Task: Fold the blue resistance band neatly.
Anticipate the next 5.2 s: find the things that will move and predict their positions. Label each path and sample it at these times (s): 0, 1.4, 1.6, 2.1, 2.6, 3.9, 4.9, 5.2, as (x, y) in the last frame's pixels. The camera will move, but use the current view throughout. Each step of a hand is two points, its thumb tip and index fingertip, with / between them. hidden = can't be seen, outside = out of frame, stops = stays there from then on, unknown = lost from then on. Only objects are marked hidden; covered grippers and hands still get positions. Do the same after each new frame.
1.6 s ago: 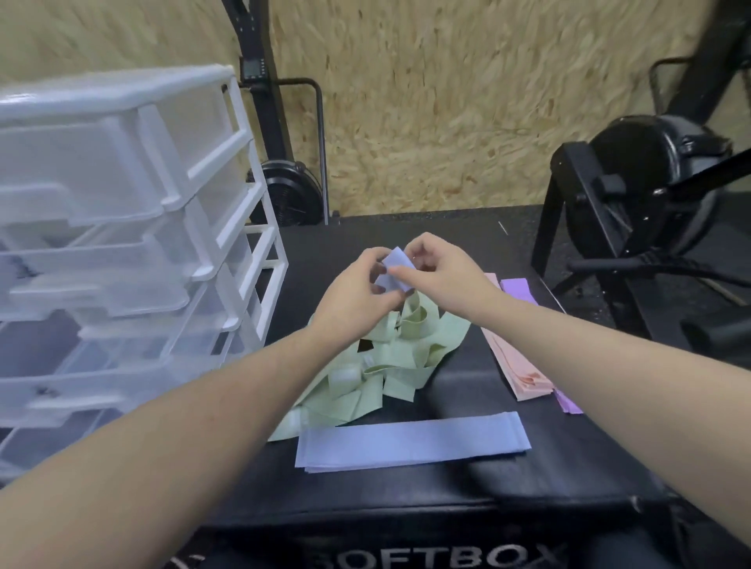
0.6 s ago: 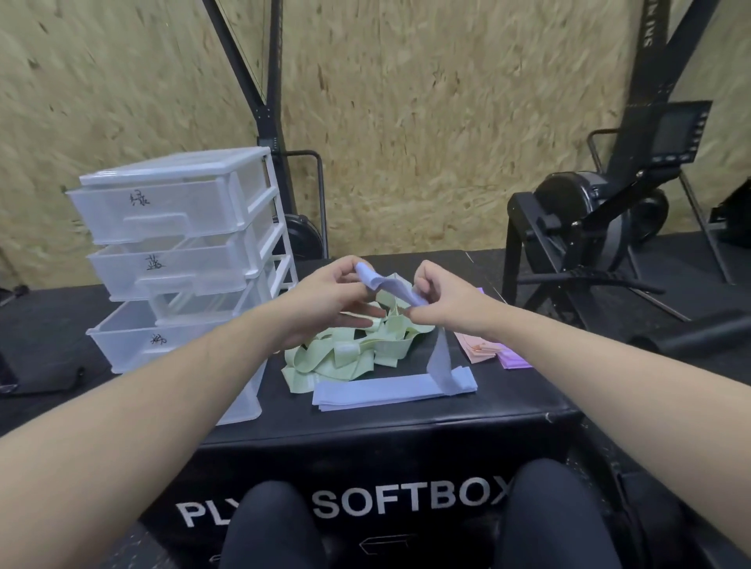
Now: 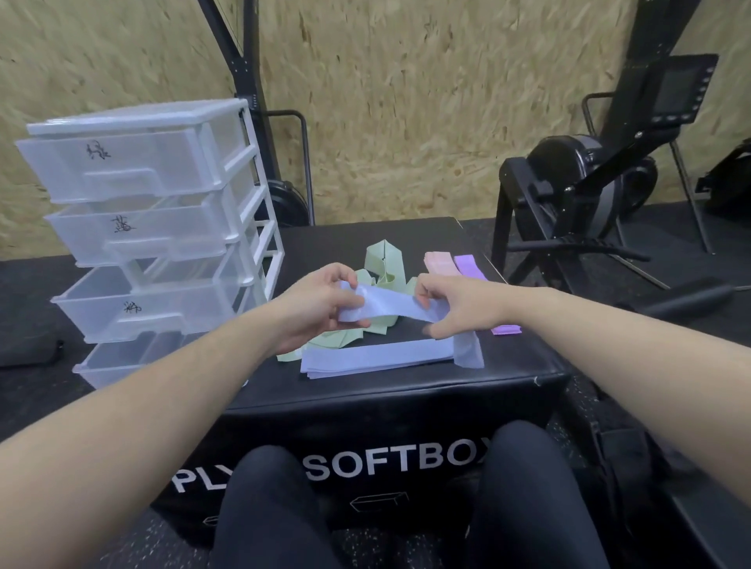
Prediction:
blue resistance band: (401, 305) (375, 356) (377, 356) (382, 355) hidden hidden hidden hidden
stack of blue resistance bands: (385, 357) (385, 357) (385, 357) (382, 357) (400, 332) (450, 325) (425, 294) (426, 302)
left hand: (362, 302)/(356, 289) (320, 363)/(301, 355) (325, 369)/(311, 364) (329, 361)/(322, 348) (373, 318)/(382, 305) (441, 263)/(432, 262) (367, 277)/(375, 271) (392, 288)/(397, 287)
right hand: (427, 332)/(429, 308) (427, 363)/(422, 350) (431, 360)/(422, 345) (434, 362)/(424, 346) (409, 330)/(401, 301) (449, 263)/(443, 254) (421, 241)/(418, 242) (416, 253)/(421, 258)

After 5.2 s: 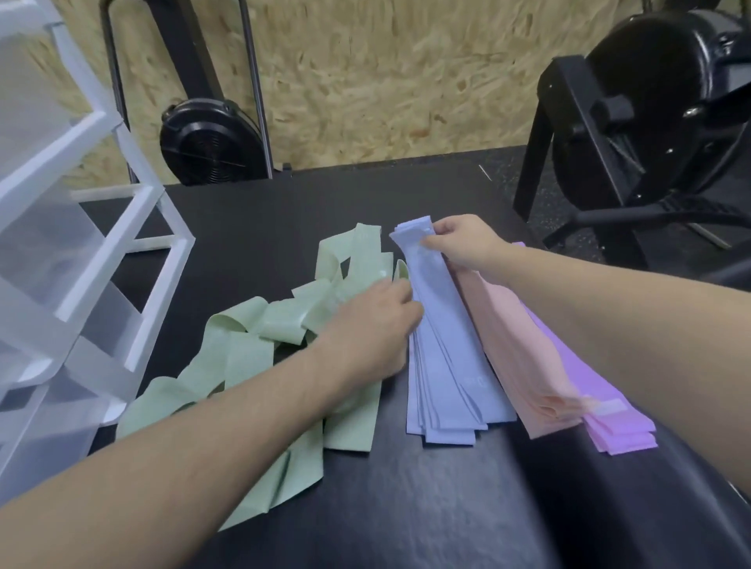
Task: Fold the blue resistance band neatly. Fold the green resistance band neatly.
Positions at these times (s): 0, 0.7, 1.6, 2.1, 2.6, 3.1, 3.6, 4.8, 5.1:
green resistance band: hidden hidden hidden hidden hidden (382, 365) (328, 428) outside outside
left hand: (385, 331)/(395, 334) (434, 393)/(422, 360) (438, 412)/(462, 384) (441, 407)/(435, 368) (481, 413)/(460, 364) (339, 530)/(348, 491) (310, 524)/(285, 464) outside outside
right hand: (428, 245)/(435, 252) (491, 328)/(470, 306) (483, 379)/(471, 335) (473, 402)/(468, 345) (499, 390)/(487, 330) (418, 446)/(389, 383) (335, 482)/(346, 476) (329, 568)/(324, 525) outside/(357, 567)

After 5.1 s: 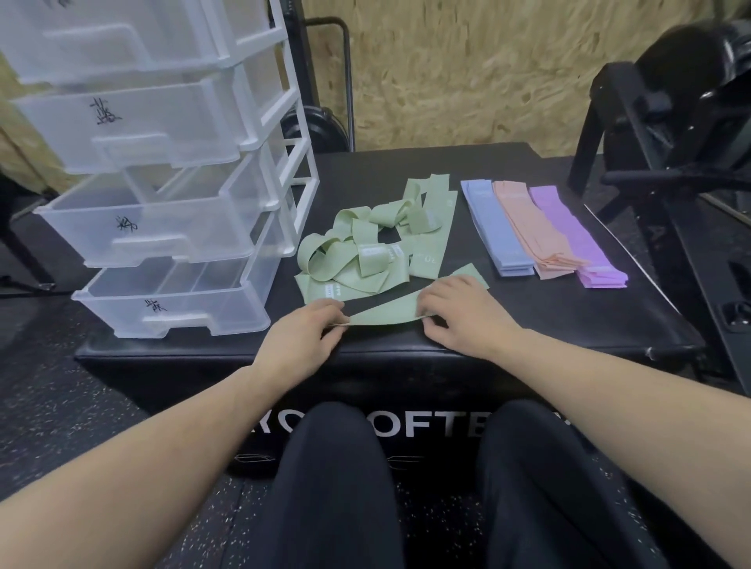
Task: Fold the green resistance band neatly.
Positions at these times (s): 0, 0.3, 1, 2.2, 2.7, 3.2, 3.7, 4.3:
green resistance band: (405, 309) (408, 314) (424, 316) (418, 319) stops
green resistance band: hidden hidden hidden (368, 258) (384, 256) (402, 273) (403, 268) (426, 221)
left hand: (344, 326)/(345, 323) (340, 326)/(344, 323) (361, 336)/(361, 331) (360, 290)/(365, 279) (382, 267)/(370, 246) (405, 290)/(408, 253) (400, 304)/(395, 254) (398, 237)/(402, 220)
right hand: (429, 320)/(427, 319) (437, 323)/(434, 303) (483, 310)/(474, 307) (435, 280)/(427, 274) (439, 285)/(431, 268) (413, 296)/(407, 267) (428, 271)/(437, 274) (470, 205)/(486, 197)

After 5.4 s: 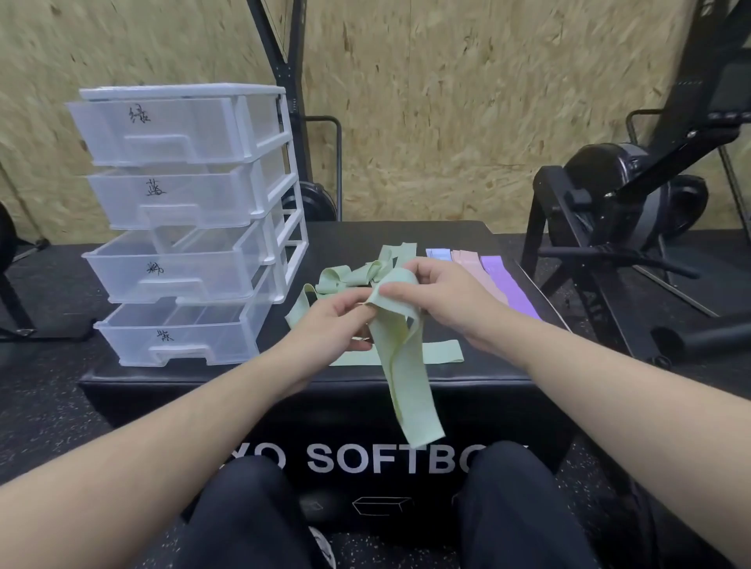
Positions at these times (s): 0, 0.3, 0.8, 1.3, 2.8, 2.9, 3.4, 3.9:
green resistance band: (402, 352) (418, 342) (414, 322) (378, 298) (374, 350) stops
green resistance band: hidden hidden hidden hidden (346, 323) (346, 323) (353, 324) (360, 318)
left hand: (378, 303)/(397, 297) (389, 305)/(413, 303) (388, 274)/(410, 283) (324, 270)/(328, 269) (337, 338)/(339, 329) (332, 335)/(340, 323) (335, 324)/(345, 322) (346, 300)/(355, 292)
right hand: (379, 286)/(388, 289) (382, 294)/(403, 289) (381, 338)/(415, 290) (421, 333)/(437, 316) (407, 338)/(402, 330) (396, 333)/(389, 325) (390, 332)/(385, 323) (382, 331)/(386, 312)

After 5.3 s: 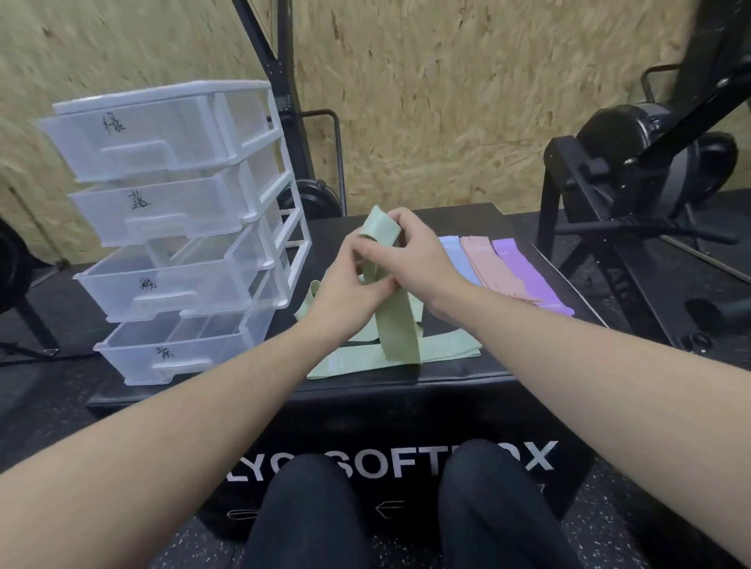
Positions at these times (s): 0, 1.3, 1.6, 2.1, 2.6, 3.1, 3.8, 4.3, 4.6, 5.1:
green resistance band: (392, 299) (387, 295) (391, 279) (380, 304) (375, 332) (380, 353) (386, 350) (386, 350) (378, 355) (378, 355)
left hand: (398, 272)/(379, 235) (356, 257)/(361, 257) (342, 254)/(344, 259) (321, 280)/(323, 278) (321, 332)/(324, 320) (313, 354)/(329, 345) (339, 373)/(335, 359) (337, 369)/(334, 359) (323, 345)/(325, 344) (319, 340)/(320, 317)
right hand: (354, 244)/(374, 238) (386, 327)/(402, 299) (399, 293)/(407, 285) (406, 320)/(410, 304) (420, 338)/(420, 325) (424, 357)/(422, 345) (443, 357)/(433, 345) (444, 359)/(435, 345) (405, 340)/(398, 330) (380, 337)/(377, 329)

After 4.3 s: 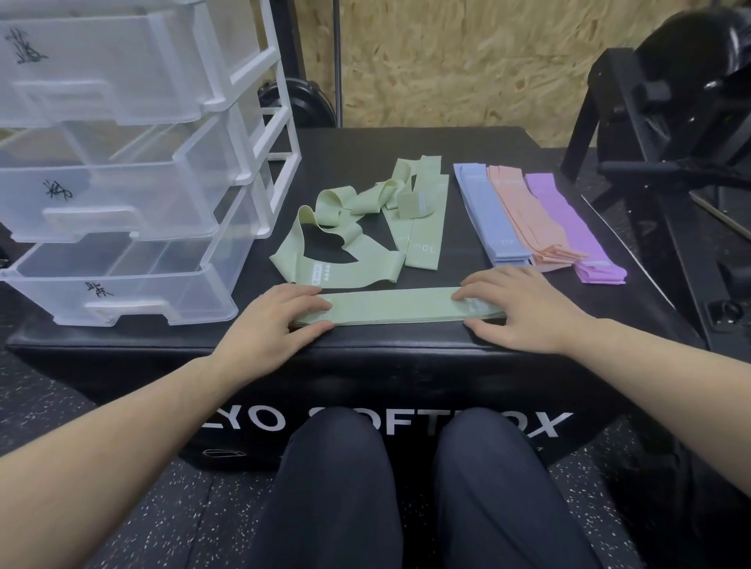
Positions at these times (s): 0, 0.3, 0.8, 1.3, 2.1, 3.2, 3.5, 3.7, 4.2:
green resistance band: (350, 264) (350, 264) (349, 258) (349, 251) (499, 268) hidden hidden hidden hidden
left hand: (332, 323)/(328, 309) (315, 292)/(318, 291) (310, 284)/(312, 254) (287, 260)/(302, 257) (389, 119)/(398, 87) (384, 162)/(414, 117) (419, 148)/(512, 111) (428, 144)/(507, 95) (424, 7)/outside
right hand: (467, 320)/(455, 301) (422, 294)/(412, 280) (390, 287)/(385, 276) (408, 272)/(398, 254) (426, 148)/(416, 140) (542, 243)/(482, 235) (554, 212)/(516, 188) (551, 180)/(548, 210) (494, 261)/(604, 204)

